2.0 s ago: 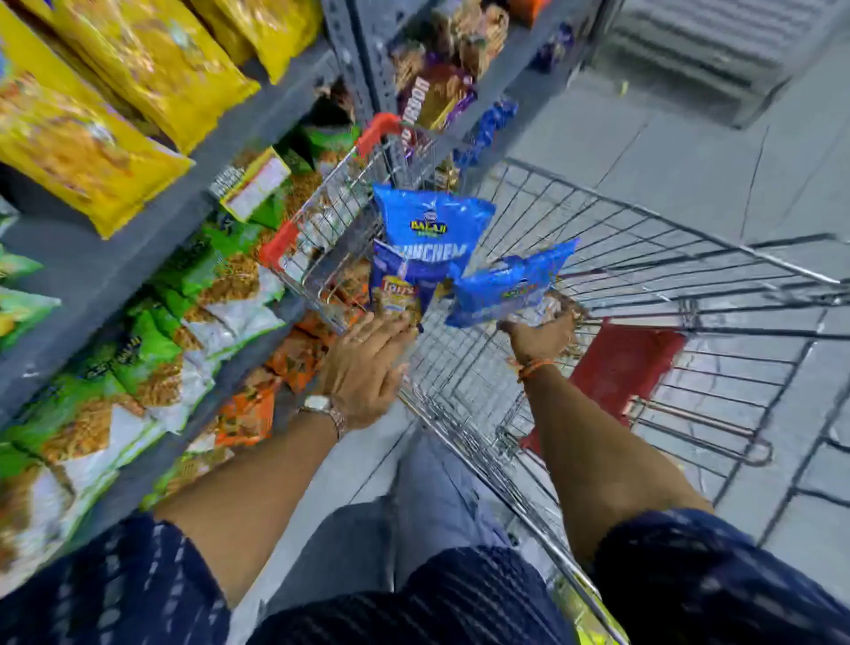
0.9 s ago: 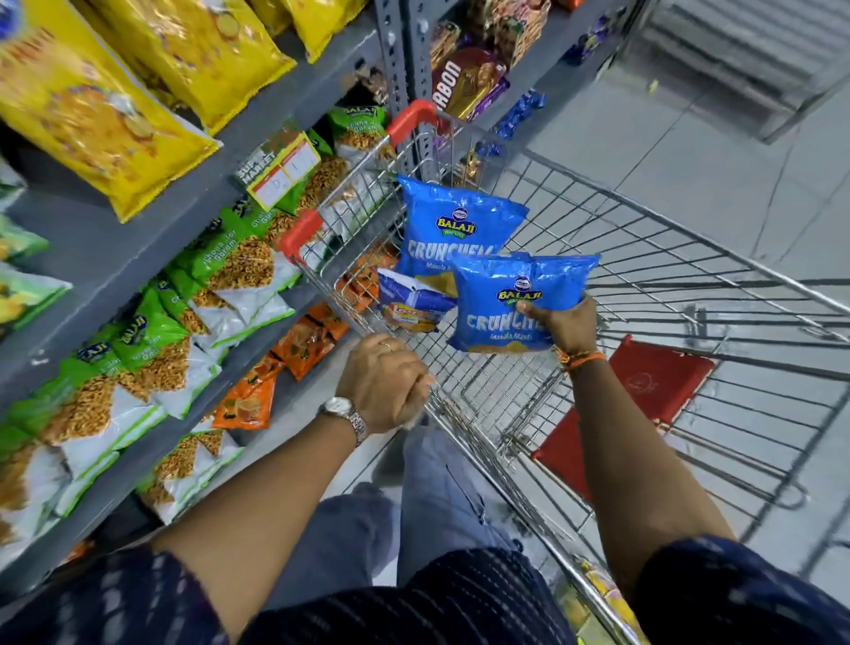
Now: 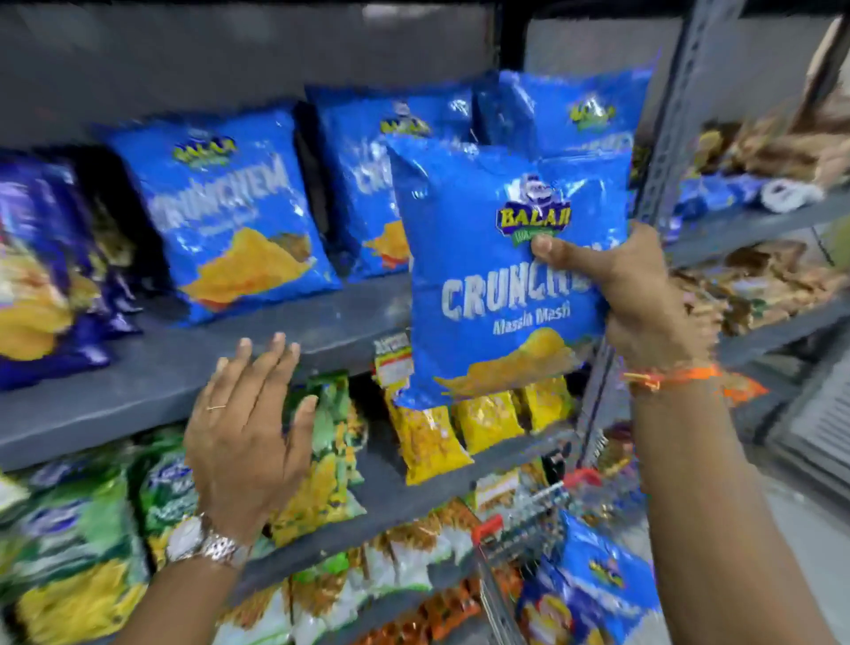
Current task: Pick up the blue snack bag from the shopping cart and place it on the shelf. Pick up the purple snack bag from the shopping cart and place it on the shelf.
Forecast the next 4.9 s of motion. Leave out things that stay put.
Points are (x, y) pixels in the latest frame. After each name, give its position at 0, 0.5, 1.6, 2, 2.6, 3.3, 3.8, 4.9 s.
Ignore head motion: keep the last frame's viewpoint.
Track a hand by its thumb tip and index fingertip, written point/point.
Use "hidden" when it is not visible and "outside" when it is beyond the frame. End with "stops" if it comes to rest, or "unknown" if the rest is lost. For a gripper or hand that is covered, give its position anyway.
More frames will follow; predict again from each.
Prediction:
blue Balaji Crunchem snack bag: (507, 273) (413, 196) (407, 188) stops
purple Lay's chips bag: (555, 614) (555, 614) (555, 614) (555, 614) (552, 612) (571, 533) (392, 318) outside
left hand: (299, 391)/(286, 347) (291, 353)/(285, 327) (487, 451)/(497, 425) (546, 607)/(547, 591) (542, 625)/(543, 638) (525, 583)/(519, 588) (240, 446)/(246, 423) outside
right hand: (534, 252)/(543, 215) (420, 162)/(442, 169) (578, 337)/(590, 332) (606, 580)/(625, 579) (553, 639)/(568, 619) (572, 542)/(579, 526) (392, 337)/(404, 313) outside/(35, 292)

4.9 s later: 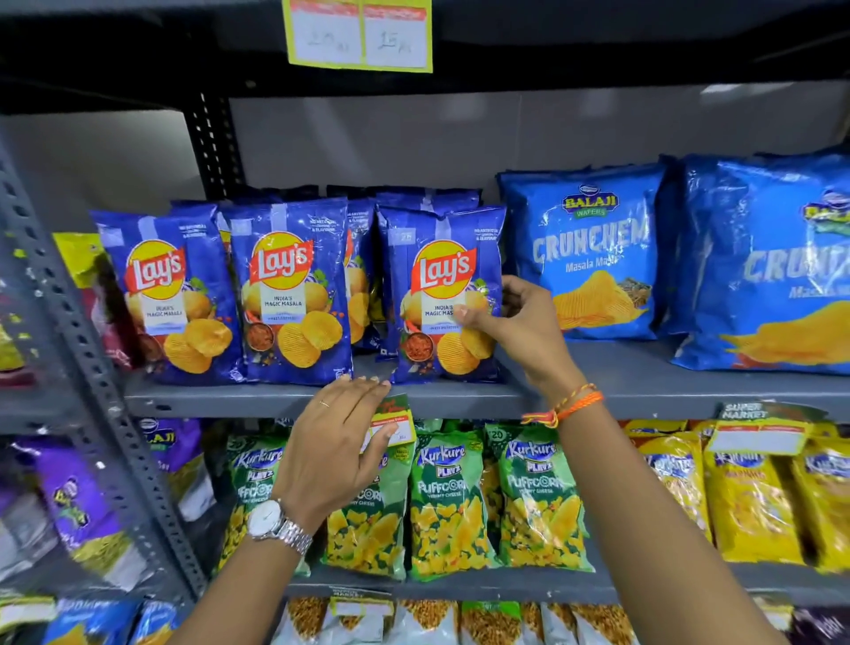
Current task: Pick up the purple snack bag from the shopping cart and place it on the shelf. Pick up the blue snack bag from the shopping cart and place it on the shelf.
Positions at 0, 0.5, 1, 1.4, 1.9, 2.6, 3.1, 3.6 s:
blue Balaji Crunchem snack bag: outside outside outside outside outside outside outside (761, 319)
left hand: (391, 415)/(382, 383) (383, 410)/(379, 387) (638, 483)/(647, 454) outside outside outside outside/(837, 573) (587, 414)/(572, 389)
right hand: (456, 312)/(471, 294) (468, 304)/(485, 285) (787, 430)/(802, 419) outside outside outside outside (839, 324)/outside

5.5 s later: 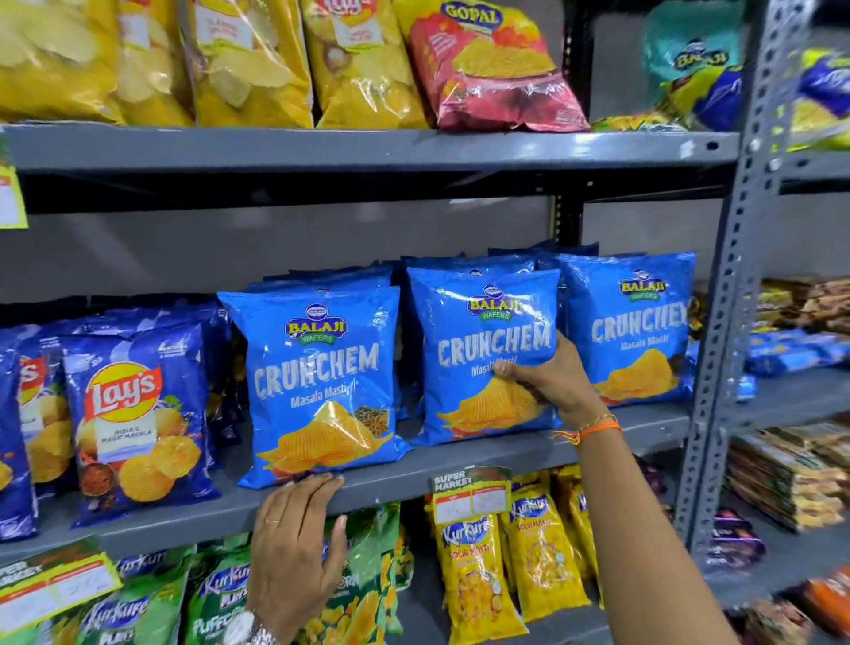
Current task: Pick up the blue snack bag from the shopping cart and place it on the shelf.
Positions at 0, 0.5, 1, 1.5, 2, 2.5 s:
left hand: (338, 511)/(334, 480) (339, 515)/(335, 479) (281, 529)/(283, 491) (283, 531)/(285, 489) (112, 569)/(117, 513) outside
right hand: (502, 374)/(513, 341) (514, 355)/(554, 318) (333, 399)/(392, 353) (350, 416)/(380, 363) (244, 417)/(299, 354) (96, 480)/(187, 418)

